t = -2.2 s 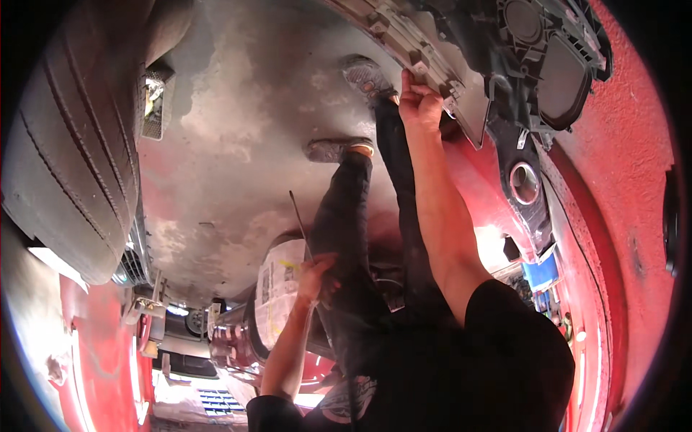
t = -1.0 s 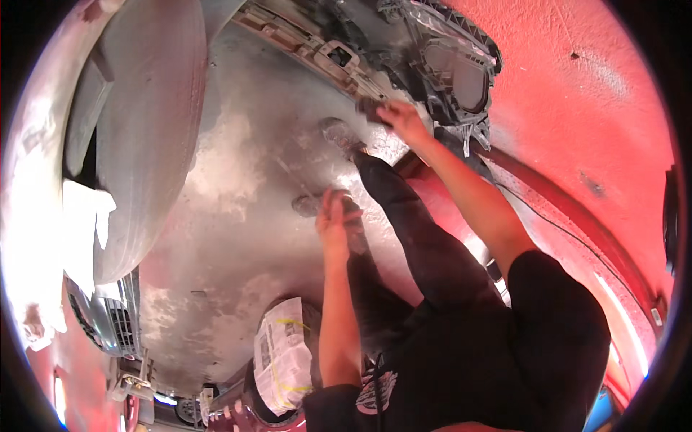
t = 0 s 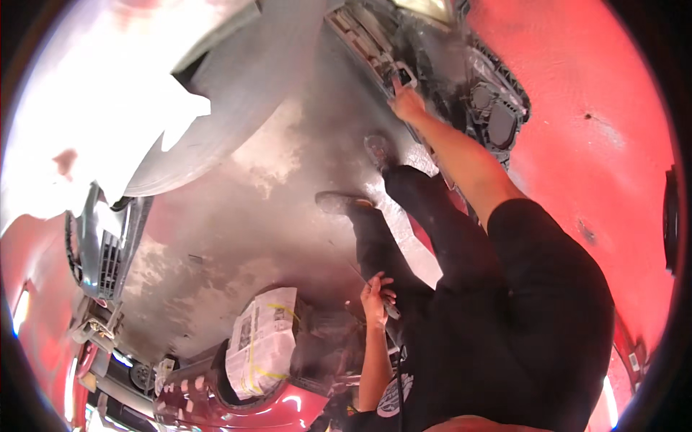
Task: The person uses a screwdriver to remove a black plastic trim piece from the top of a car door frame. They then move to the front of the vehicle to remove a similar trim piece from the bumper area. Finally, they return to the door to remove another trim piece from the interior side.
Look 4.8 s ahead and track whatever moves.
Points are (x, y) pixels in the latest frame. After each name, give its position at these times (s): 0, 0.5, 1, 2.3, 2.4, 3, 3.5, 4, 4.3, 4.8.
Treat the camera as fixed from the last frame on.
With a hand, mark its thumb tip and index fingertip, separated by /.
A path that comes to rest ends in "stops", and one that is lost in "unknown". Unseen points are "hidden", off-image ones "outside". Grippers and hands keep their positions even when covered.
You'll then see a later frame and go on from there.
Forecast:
long flat-blade screwdriver: (364, 281) (362, 278) (359, 279) (235, 286) (226, 284) (143, 254) (110, 311) (100, 305) (100, 315) (100, 346)
left hand: (372, 277)/(379, 273) (369, 273)/(377, 270) (366, 273)/(374, 270) (233, 328)/(233, 311) (226, 335)/(224, 319) outside outside (153, 414)/(153, 412) (169, 421)/(176, 420) (175, 423)/(175, 423)
right hand: (392, 102)/(397, 82) (400, 65)/(393, 60) (404, 83)/(413, 74) (246, 240)/(237, 239) (231, 227)/(223, 227) (142, 247)/(146, 243) (107, 312)/(108, 307) (98, 304)/(99, 304) (95, 311)/(95, 312) (101, 346)/(101, 343)

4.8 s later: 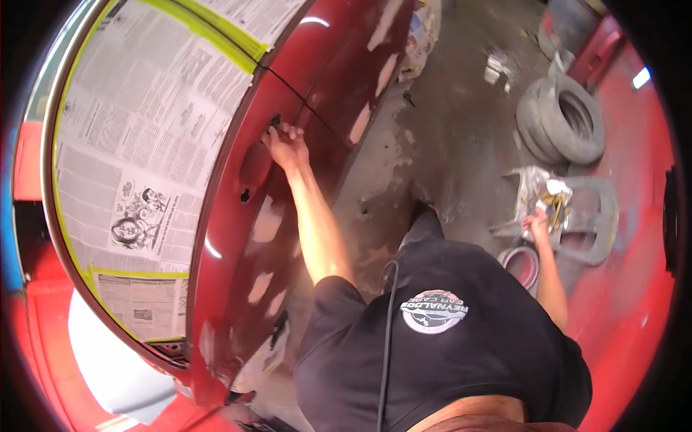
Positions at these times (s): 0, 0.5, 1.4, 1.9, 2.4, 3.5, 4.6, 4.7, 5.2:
long flat-blade screwdriver: (537, 203) (397, 74) (354, 118) (317, 201) (257, 184) (165, 265) (155, 265) stops
dark red car door: (216, 200) (221, 225) (225, 314) (294, 318) (273, 311) (164, 262) stops
left hand: (266, 129)/(270, 124) (275, 138)/(281, 133) (419, 238)/(403, 263) (430, 256)/(432, 290) (402, 265)/(412, 287) (140, 281)/(138, 284) (155, 308)/(155, 317) stops
right hand: (531, 215)/(535, 205) (436, 100)/(427, 94) (416, 90)/(376, 121) (346, 171)/(336, 187) (271, 171)/(273, 175) (175, 252)/(176, 260) (162, 256)/(164, 263) stops

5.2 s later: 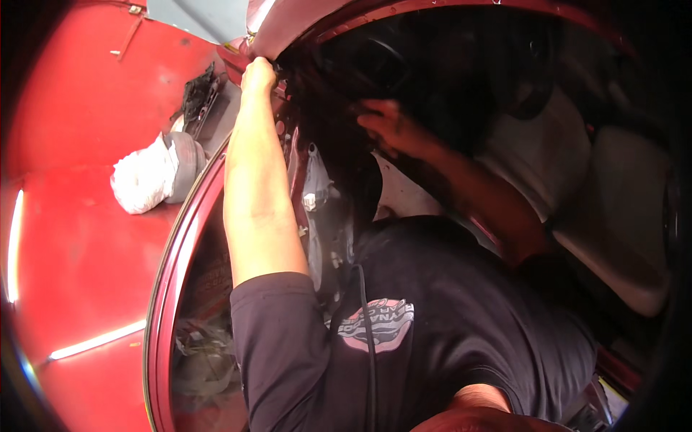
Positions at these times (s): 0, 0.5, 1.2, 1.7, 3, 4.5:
long flat-blade screwdriver: (344, 100) (348, 90) (348, 88) (343, 89) (346, 78) (344, 99)
left hand: (272, 72)/(264, 67) (271, 75)/(264, 72) (273, 73)/(268, 75) (271, 77)/(267, 73) (276, 76)/(273, 80) (279, 75)/(274, 75)
right hand: (360, 120)/(352, 111) (372, 109)/(361, 93) (375, 108)/(366, 91) (366, 104)/(357, 101) (369, 88)/(359, 85) (363, 118)/(355, 111)

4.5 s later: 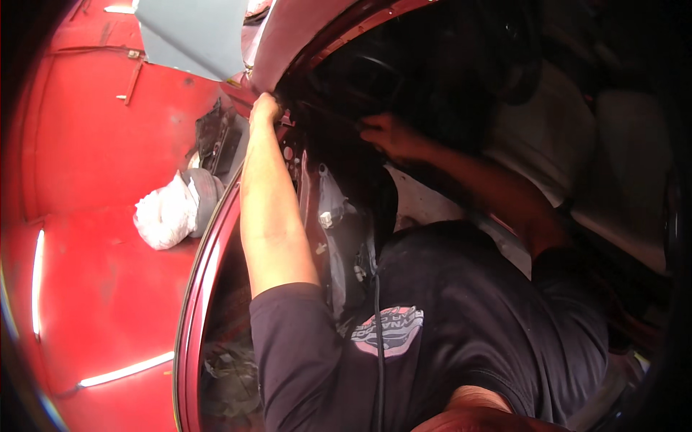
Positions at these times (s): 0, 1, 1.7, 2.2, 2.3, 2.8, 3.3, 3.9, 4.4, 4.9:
long flat-blade screwdriver: (342, 119) (344, 116) (342, 112) (341, 109) (338, 113) (338, 117) (324, 111) (303, 89) (304, 88) (309, 86)
left hand: (281, 105)/(277, 106) (277, 111)/(273, 106) (277, 111)/(275, 107) (283, 102)/(280, 107) (277, 100)/(274, 105) (272, 101)/(263, 102) (272, 106)/(267, 108) (313, 102)/(297, 104) (277, 99)/(286, 83) (280, 95)/(289, 80)
right hand: (362, 134)/(354, 128) (367, 133)/(360, 119) (358, 127)/(357, 130) (365, 124)/(357, 116) (363, 130)/(356, 120) (358, 132)/(352, 123) (335, 118)/(339, 123) (316, 90)/(331, 95) (320, 88)/(334, 93) (326, 87)/(337, 93)

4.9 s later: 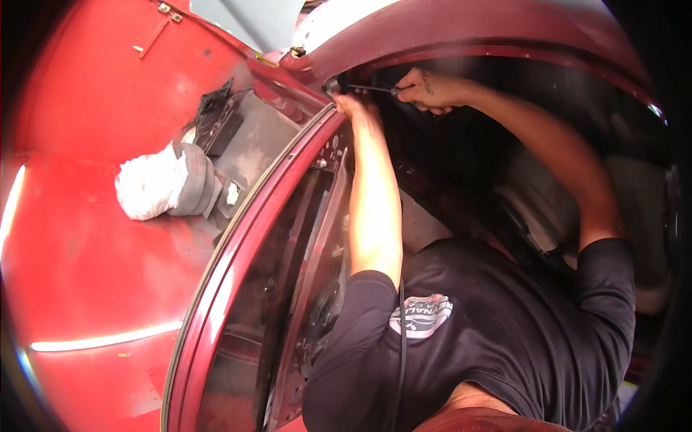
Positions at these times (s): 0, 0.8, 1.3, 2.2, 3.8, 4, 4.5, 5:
long flat-blade screwdriver: (385, 90) (377, 84) (382, 83) (454, 161) (483, 355) (477, 379) outside outside
dark red car door: (305, 268) (305, 268) (305, 268) (305, 268) (305, 268) (259, 343) (263, 352) (255, 416)
black triangular plastic trim piece: (348, 90) (349, 89) (352, 88) (394, 139) (312, 417) (268, 418) (275, 425) (303, 411)
left hand: (330, 88)/(340, 77) (331, 86)/(340, 76) (333, 87)/(342, 77) (391, 139)/(395, 129) (302, 405)/(311, 408) (257, 420)/(245, 408) (269, 421)/(258, 404) (287, 402)/(286, 393)
right hand: (401, 96)/(407, 105) (393, 85)/(408, 94) (407, 89)/(408, 89) (479, 183)/(473, 165) (466, 365)/(469, 358) (463, 382)/(466, 374) outside outside

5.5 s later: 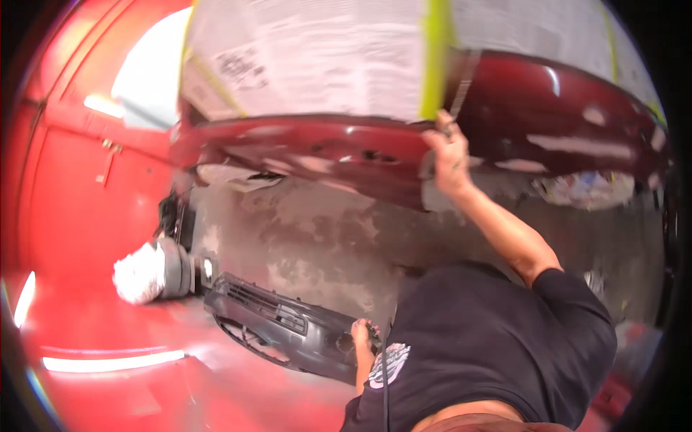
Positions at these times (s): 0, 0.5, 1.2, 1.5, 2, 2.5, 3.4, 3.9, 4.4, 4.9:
long flat-blade screwdriver: (458, 99) (478, 90) (236, 199) (204, 209) (192, 223) (175, 228) (162, 225) (158, 224) (150, 228) (145, 223)
dark red car door: (308, 132) (329, 102) (267, 118) (267, 118) (267, 118) (267, 118) hidden hidden hidden hidden
black triangular plastic trim piece: (373, 335) (336, 296) (246, 226) (225, 214) (209, 215) (188, 226) (169, 220) (163, 217) (156, 221) (152, 212)
left hand: (366, 320)/(366, 318) (328, 281)/(330, 282) (233, 230)/(237, 219) (213, 216)/(216, 211) (200, 219)/(205, 210) (183, 225)/(188, 219) (166, 220)/(169, 215) (163, 215)/(165, 211) (159, 216)/(160, 214) (155, 211)/(157, 208)
right hand: (428, 132)/(432, 110) (456, 98)/(461, 83) (245, 216)/(243, 215) (219, 210)/(220, 209) (202, 212)/(200, 211) (183, 220)/(184, 218) (166, 213)/(165, 215) (160, 212)/(160, 214) (153, 219)/(152, 218) (149, 212)/(147, 213)

